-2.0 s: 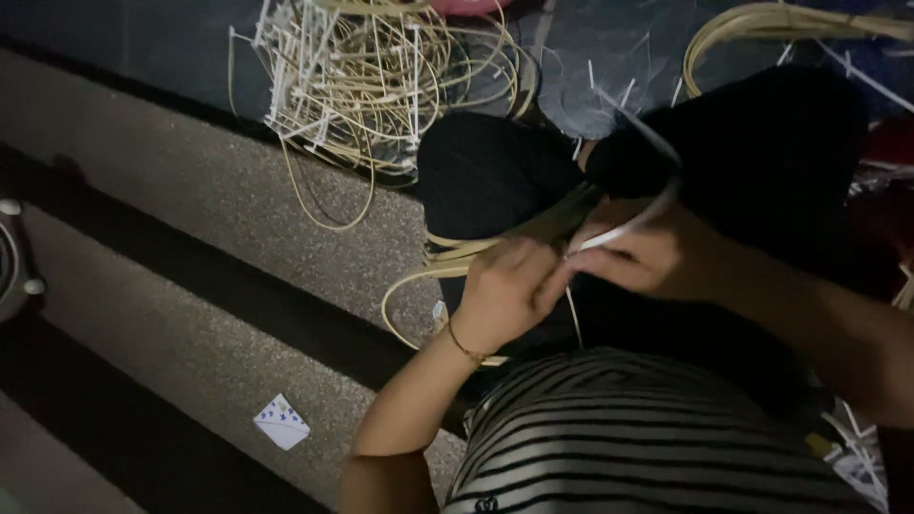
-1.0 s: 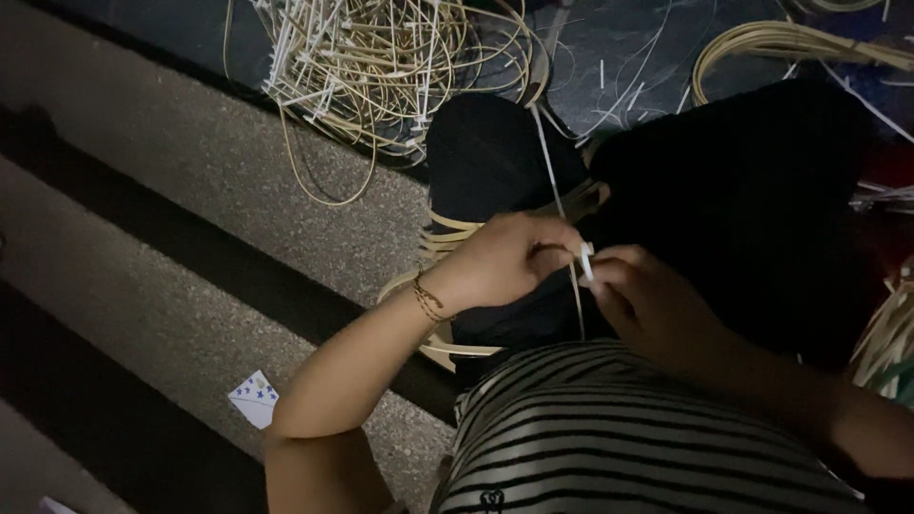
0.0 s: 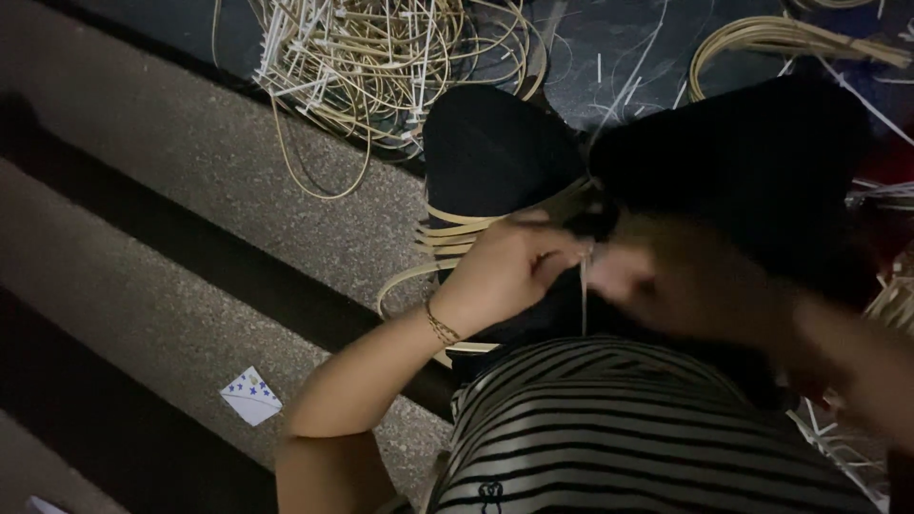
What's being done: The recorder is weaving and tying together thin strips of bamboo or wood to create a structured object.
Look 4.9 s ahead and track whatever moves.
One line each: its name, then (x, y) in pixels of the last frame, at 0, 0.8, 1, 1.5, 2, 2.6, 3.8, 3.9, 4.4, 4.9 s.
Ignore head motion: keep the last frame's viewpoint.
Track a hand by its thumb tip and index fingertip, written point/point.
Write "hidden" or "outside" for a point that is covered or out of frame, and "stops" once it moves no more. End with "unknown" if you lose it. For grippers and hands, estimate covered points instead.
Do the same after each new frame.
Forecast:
bent bamboo frame with crossbar: (584, 280) (565, 272) (565, 259) (550, 258) (561, 267) (561, 257) (569, 267) (572, 268) (546, 241) (572, 220)
white binding strip: (588, 254) (567, 258) (565, 256) (682, 199) (689, 206) (587, 254) (666, 216) (687, 227) (627, 127) (654, 250)
left hand: (573, 260)/(586, 246) (555, 258)/(560, 250) (558, 252)/(561, 244) (551, 246)/(543, 240) (562, 249)/(544, 239) (579, 265)/(553, 256) (549, 255)/(552, 249) (559, 259)/(554, 255) (523, 200)/(513, 206) (520, 213)/(527, 212)
right hand: (589, 299)/(595, 291) (589, 245)/(583, 232) (550, 278)/(548, 267) (729, 253)/(727, 243) (583, 221)/(585, 251) (572, 235)/(620, 266) (576, 211)/(552, 237) (580, 202)/(573, 224) (749, 152)/(721, 145) (548, 284)/(534, 264)

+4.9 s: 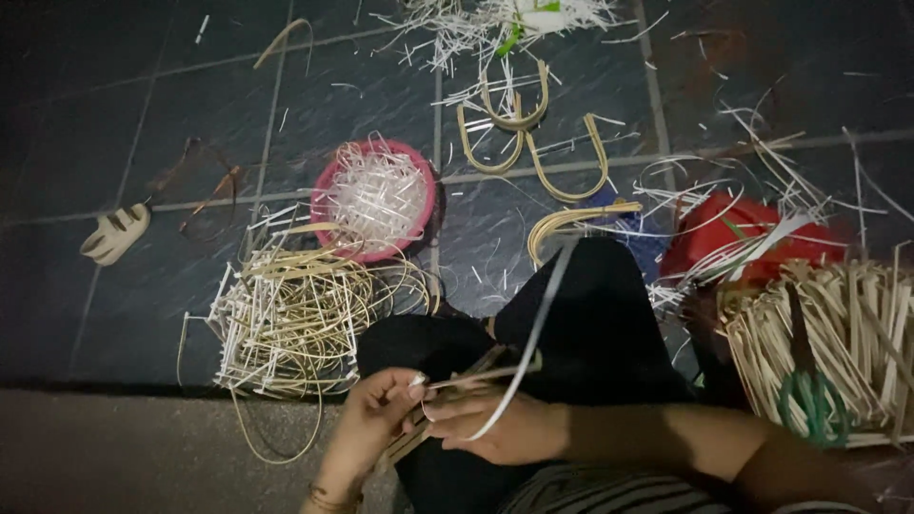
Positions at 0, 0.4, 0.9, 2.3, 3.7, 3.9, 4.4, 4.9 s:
bent bamboo frame with crossbar: (460, 381) (408, 349) (439, 407) (463, 446) (469, 426) (443, 397) (446, 415) (421, 365)
white binding strip: (517, 380) (466, 362) (403, 411) (441, 440) (448, 412) (467, 415) (452, 442) (462, 408)
left hand: (417, 392)/(425, 389) (373, 387)/(372, 390) (385, 433)/(370, 431) (422, 446)/(423, 437) (437, 439)/(445, 425) (422, 427)/(432, 419) (425, 426)/(423, 422) (394, 413)/(398, 404)
right hand: (453, 441)/(438, 429) (500, 381)/(486, 378) (504, 349)/(491, 343) (458, 434)/(449, 455) (453, 389)/(439, 382) (478, 429)/(487, 434) (491, 472)/(472, 476) (543, 435)/(529, 438)

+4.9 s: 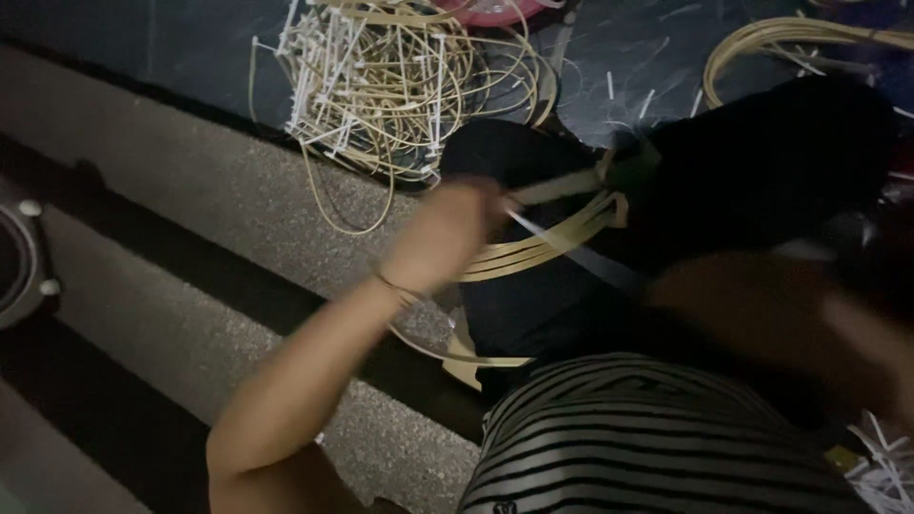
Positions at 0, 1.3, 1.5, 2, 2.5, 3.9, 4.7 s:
bent bamboo frame with crossbar: (546, 191) (567, 262) (586, 282) (589, 256) (592, 281) (591, 295) (586, 281)
white binding strip: (571, 251) (589, 286) (566, 281) (573, 292) (576, 297) (569, 288) (569, 296)
left hand: (500, 237)/(505, 227) (557, 277)/(537, 263) (563, 277)/(560, 269) (536, 248)/(543, 234) (559, 267)/(561, 242) (554, 284)/(543, 286) (539, 267)/(524, 270)
right hand: (663, 312)/(640, 307) (613, 288)/(597, 302) (582, 308)/(565, 325) (594, 321)/(580, 342) (604, 334)/(575, 339) (583, 305)/(565, 308) (595, 337)/(566, 339)

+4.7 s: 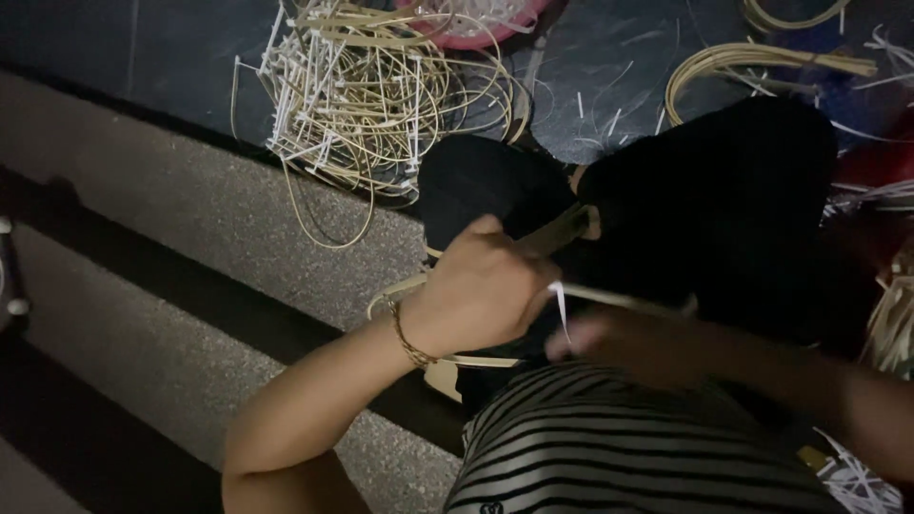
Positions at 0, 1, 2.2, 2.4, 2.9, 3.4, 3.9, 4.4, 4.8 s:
bent bamboo frame with crossbar: (577, 290) (585, 309) (576, 303) (557, 292) (562, 282) (570, 297) (570, 312) (564, 313) (564, 303)
white binding strip: (561, 306) (573, 272) (561, 313) (567, 268) (559, 314) (564, 317) (562, 310) (566, 278) (569, 271)
left hand: (531, 277)/(517, 279) (564, 321)/(558, 306) (556, 297)/(543, 291) (552, 312)/(537, 299) (536, 291)/(517, 287) (551, 292)/(533, 286) (550, 312)/(549, 310) (552, 322)/(549, 309) (555, 314)/(561, 298)
right hand: (588, 345)/(559, 348) (598, 277)/(582, 280) (581, 350)/(562, 358) (607, 281)/(587, 283) (591, 320)/(570, 322) (582, 338)/(565, 348) (576, 320)/(561, 329) (596, 288)/(584, 277) (600, 274)/(574, 260)

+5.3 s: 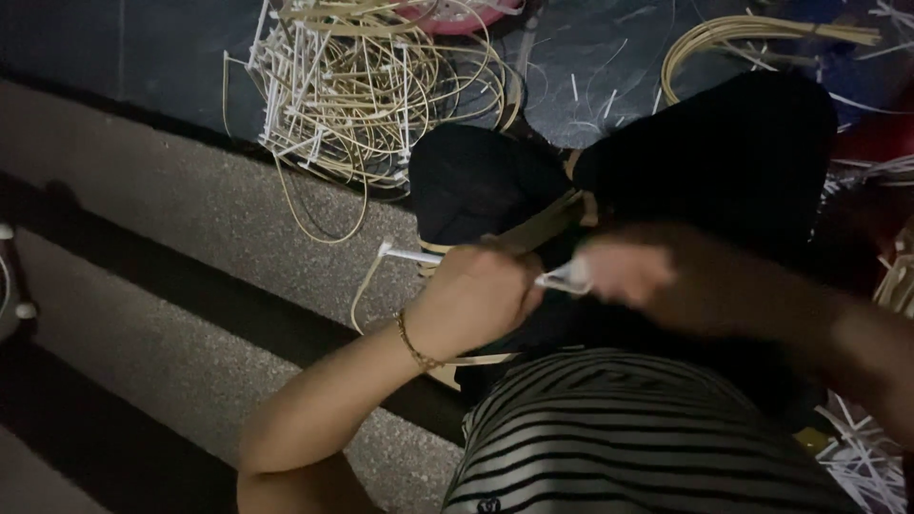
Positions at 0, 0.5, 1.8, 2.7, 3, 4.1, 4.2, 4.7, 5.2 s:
bent bamboo frame with crossbar: (546, 281) (545, 274) (430, 263) (424, 257) (339, 225) (451, 286) (452, 286) (445, 273) (455, 342)
white binding strip: (563, 271) (552, 305) (562, 309) (569, 257) (461, 160) (438, 179) (434, 192) (427, 266) (489, 199)
left hand: (542, 295)/(526, 291) (535, 284)/(516, 282) (549, 294)/(536, 288) (543, 288)/(553, 281) (464, 212)/(478, 201) (499, 239)/(508, 224) (500, 239)/(507, 224) (518, 245)/(514, 223) (482, 268)/(497, 260)
right hand: (600, 270)/(583, 279) (575, 318)/(562, 326) (582, 334)/(566, 340) (592, 272)/(569, 270) (550, 243)/(544, 234) (535, 256)/(511, 224) (535, 255)/(512, 228) (523, 257)/(501, 215) (521, 302)/(500, 275)

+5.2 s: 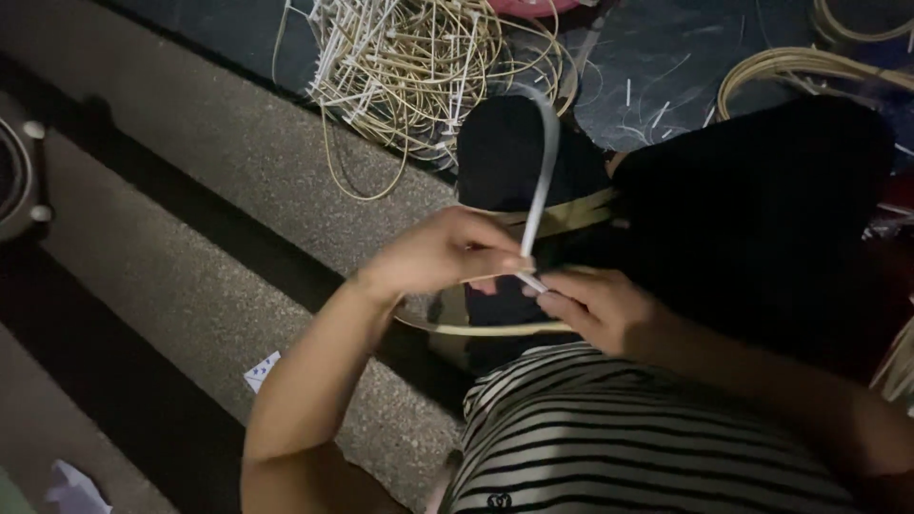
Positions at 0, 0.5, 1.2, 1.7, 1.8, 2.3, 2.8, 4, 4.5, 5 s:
bent bamboo frame with crossbar: (478, 328) (479, 251) (469, 251) (486, 243) (487, 244) (486, 243) (493, 259) (487, 252) (487, 264) (476, 265)
white binding strip: (541, 193) (609, 188) (582, 323) (604, 187) (600, 177) (621, 314) (577, 212) (615, 278) (610, 250) (612, 273)
left hand: (522, 259)/(537, 254) (605, 270)/(596, 256) (567, 260)/(580, 242) (587, 258)/(596, 244) (589, 259)/(597, 248) (595, 250)/(605, 235) (616, 272)/(605, 252) (608, 267)/(607, 251) (601, 274)/(591, 267) (593, 269)/(605, 256)
right hand: (548, 301)/(531, 271) (601, 209)/(596, 219) (593, 310)/(578, 282) (597, 211)/(582, 230) (593, 223)/(583, 246) (635, 321)/(622, 310) (612, 242)/(606, 277) (642, 308)/(621, 285) (644, 224)/(610, 221) (615, 265)/(620, 230)

